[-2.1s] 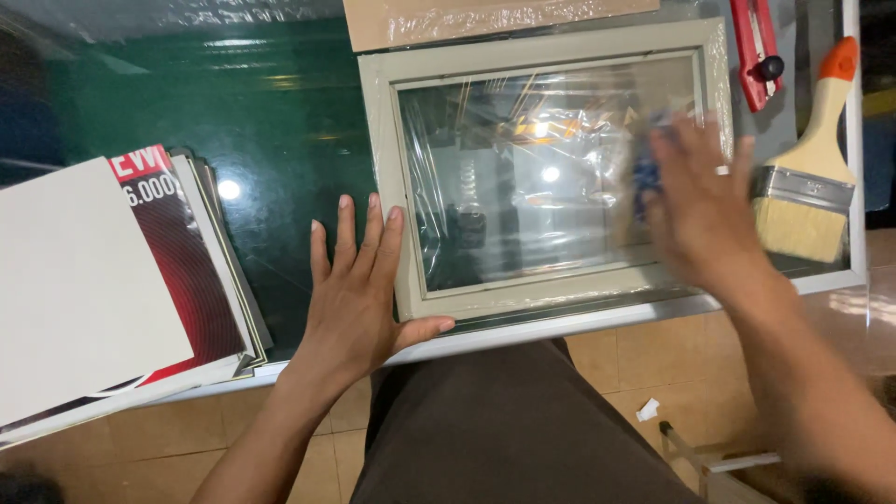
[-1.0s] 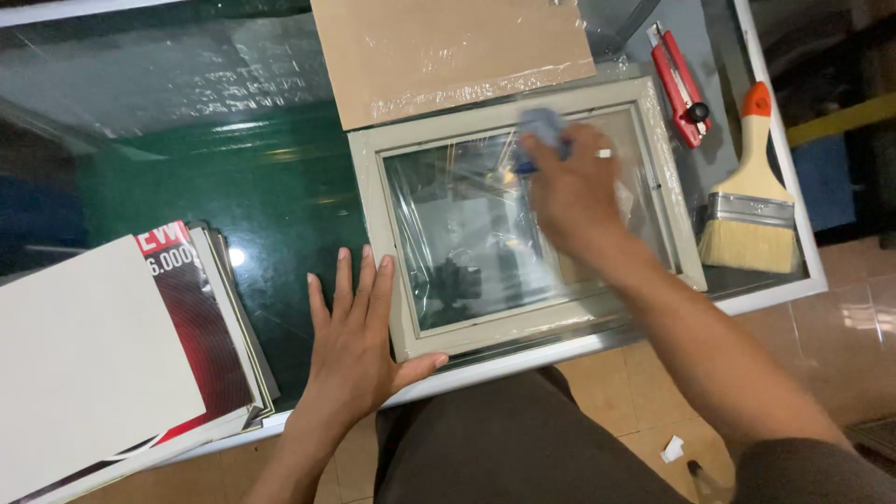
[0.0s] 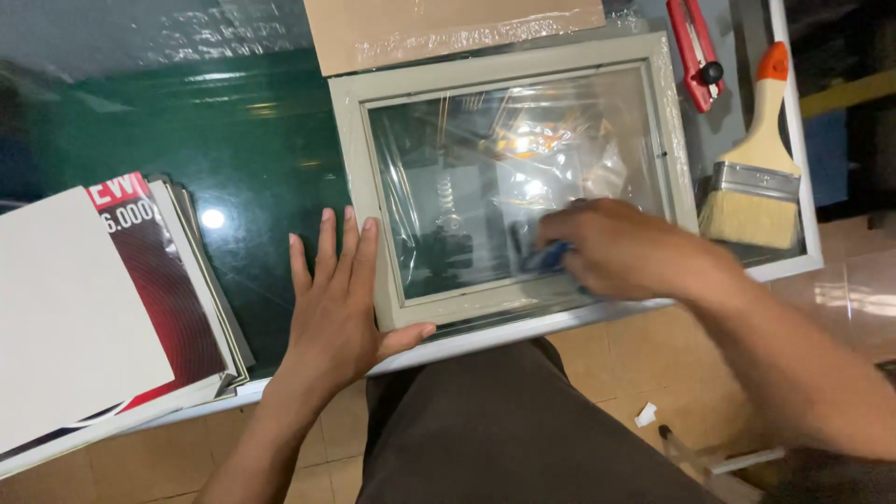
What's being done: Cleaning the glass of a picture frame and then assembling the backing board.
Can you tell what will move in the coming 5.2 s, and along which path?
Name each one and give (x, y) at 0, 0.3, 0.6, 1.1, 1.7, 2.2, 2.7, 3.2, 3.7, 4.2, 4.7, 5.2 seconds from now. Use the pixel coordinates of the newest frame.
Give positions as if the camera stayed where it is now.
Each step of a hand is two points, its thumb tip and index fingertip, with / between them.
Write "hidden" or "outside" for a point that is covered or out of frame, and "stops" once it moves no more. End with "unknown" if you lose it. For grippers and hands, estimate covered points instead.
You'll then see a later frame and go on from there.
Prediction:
blue cleaning cloth: (549, 256) (435, 281) (647, 237) (559, 228) (389, 126) (607, 91) (668, 225) (414, 230) (401, 180) (445, 126) (484, 120) (542, 108)
right hand: (589, 259)/(548, 257) (478, 285)/(441, 287) (681, 241)/(649, 237) (587, 236)/(551, 222) (398, 158)/(378, 133) (623, 122)/(605, 85) (682, 249)/(668, 223) (420, 272)/(400, 216) (398, 235)/(391, 173) (413, 192)/(417, 125) (475, 155)/(485, 99) (528, 134)/(551, 79)

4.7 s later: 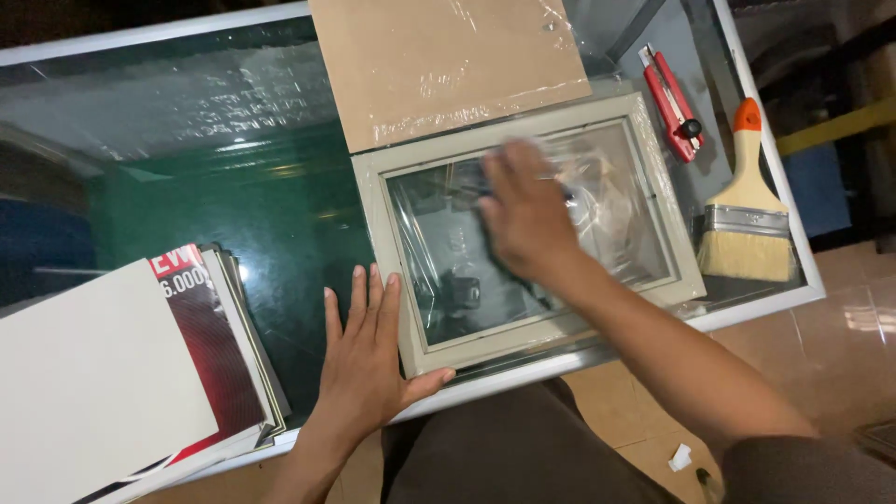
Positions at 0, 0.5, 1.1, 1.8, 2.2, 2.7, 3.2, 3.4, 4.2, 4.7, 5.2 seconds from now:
blue cleaning cloth: (490, 175) (541, 159) (486, 176) (434, 244) (480, 185) (500, 173) (585, 146) (410, 190) (511, 181) (619, 189) (425, 225)
right hand: (484, 205)/(489, 157) (530, 183)/(546, 135) (457, 223)/(468, 171) (444, 305)/(419, 262) (458, 242)/(452, 201) (480, 223)/(475, 187) (566, 184)/(579, 146) (396, 265)/(393, 204) (489, 231)/(496, 187) (624, 228)/(629, 180) (450, 279)/(421, 238)

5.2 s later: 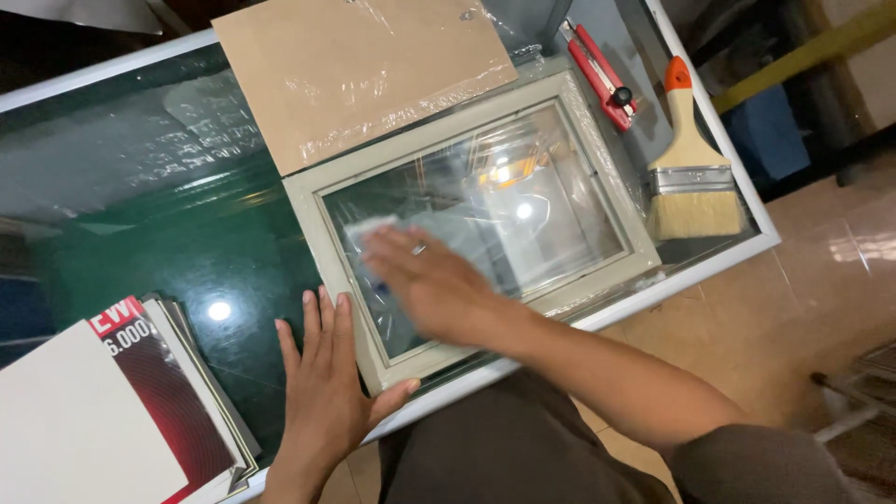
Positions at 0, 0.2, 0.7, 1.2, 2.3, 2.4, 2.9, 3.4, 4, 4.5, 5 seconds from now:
blue cleaning cloth: (370, 242) (544, 150) (381, 188) (536, 138) (434, 221) (372, 265) (551, 187) (419, 251) (518, 175) (364, 255) (555, 155)
right hand: (403, 292)/(367, 256) (555, 186)/(546, 146) (377, 236)/(370, 186) (543, 173)/(539, 134) (439, 259)/(431, 214) (387, 315)/(371, 269) (568, 230)/(553, 183) (439, 291)/(410, 265) (514, 206)/(514, 172) (381, 311)/(361, 269) (556, 187)/(561, 148)

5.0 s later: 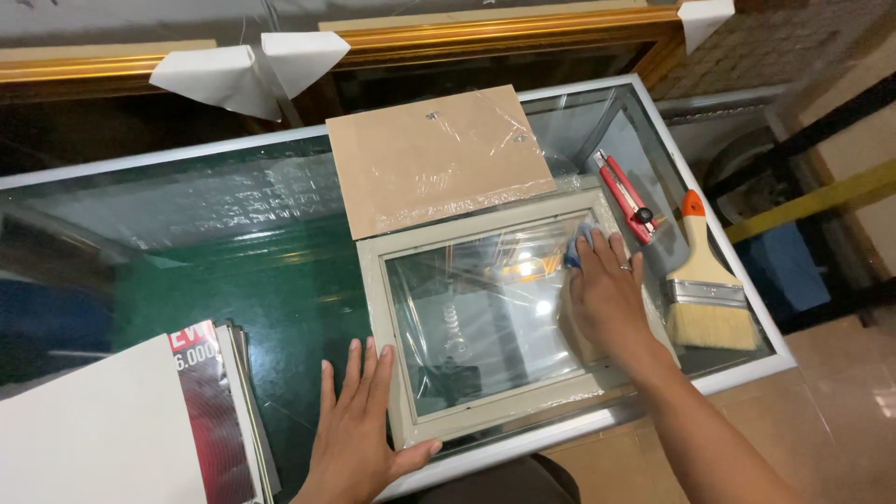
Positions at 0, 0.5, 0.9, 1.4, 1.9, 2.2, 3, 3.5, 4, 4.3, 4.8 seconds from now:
blue cleaning cloth: (577, 249) (427, 276) (481, 268) (552, 232) (394, 281) (530, 260) (399, 309) (556, 280) (540, 323) (428, 349) (446, 268)
right hand: (576, 277)/(582, 244) (428, 317)/(421, 280) (500, 298)/(480, 263) (546, 257)/(558, 224) (409, 322)/(397, 283) (537, 294)/(528, 258) (402, 361)/(398, 320) (573, 321)/(554, 275) (576, 356)/(534, 344) (451, 381)/(424, 349) (458, 297)/(443, 263)

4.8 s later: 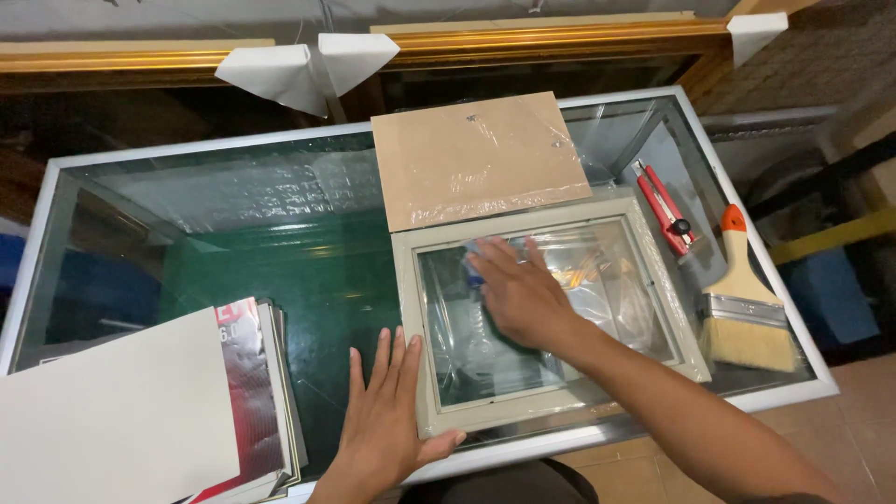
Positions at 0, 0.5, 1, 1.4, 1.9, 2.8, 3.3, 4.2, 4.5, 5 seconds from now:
blue cleaning cloth: (477, 263) (604, 245) (439, 279) (437, 289) (610, 285) (577, 285) (448, 279) (455, 269) (430, 280) (520, 349)
right hand: (487, 292)/(474, 258) (605, 273)/(605, 239) (438, 332)/(435, 287) (447, 333)/(434, 293) (625, 324)/(609, 278) (587, 319)/(577, 275) (450, 331)/(444, 288) (459, 303)/(449, 269) (447, 314)/(425, 281) (547, 376)/(510, 349)

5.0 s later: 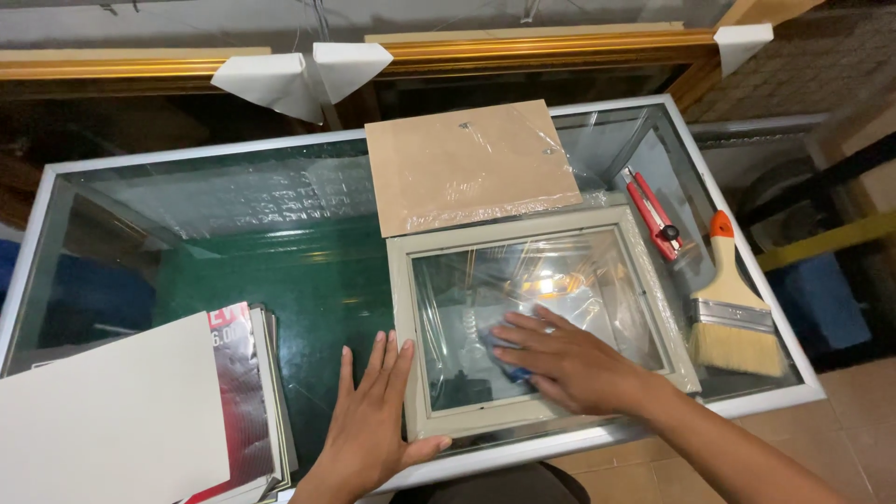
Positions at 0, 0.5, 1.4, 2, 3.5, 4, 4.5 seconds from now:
blue cleaning cloth: (507, 353) (568, 246) (535, 250) (645, 157) (660, 148) stops
wide paintbrush with orange tip: (729, 297) (729, 297) (729, 297) (729, 297) (729, 297) (754, 277) (556, 255)
white cardboard sheet: (112, 417) (112, 417) (112, 417) (112, 417) hidden hidden (152, 255)
right hand: (534, 380)/(497, 352) (560, 272)/(567, 239) (522, 284)/(529, 249) (655, 163)/(644, 133) (636, 247)/(656, 205) (724, 251)/(755, 256) (565, 219)/(565, 213)

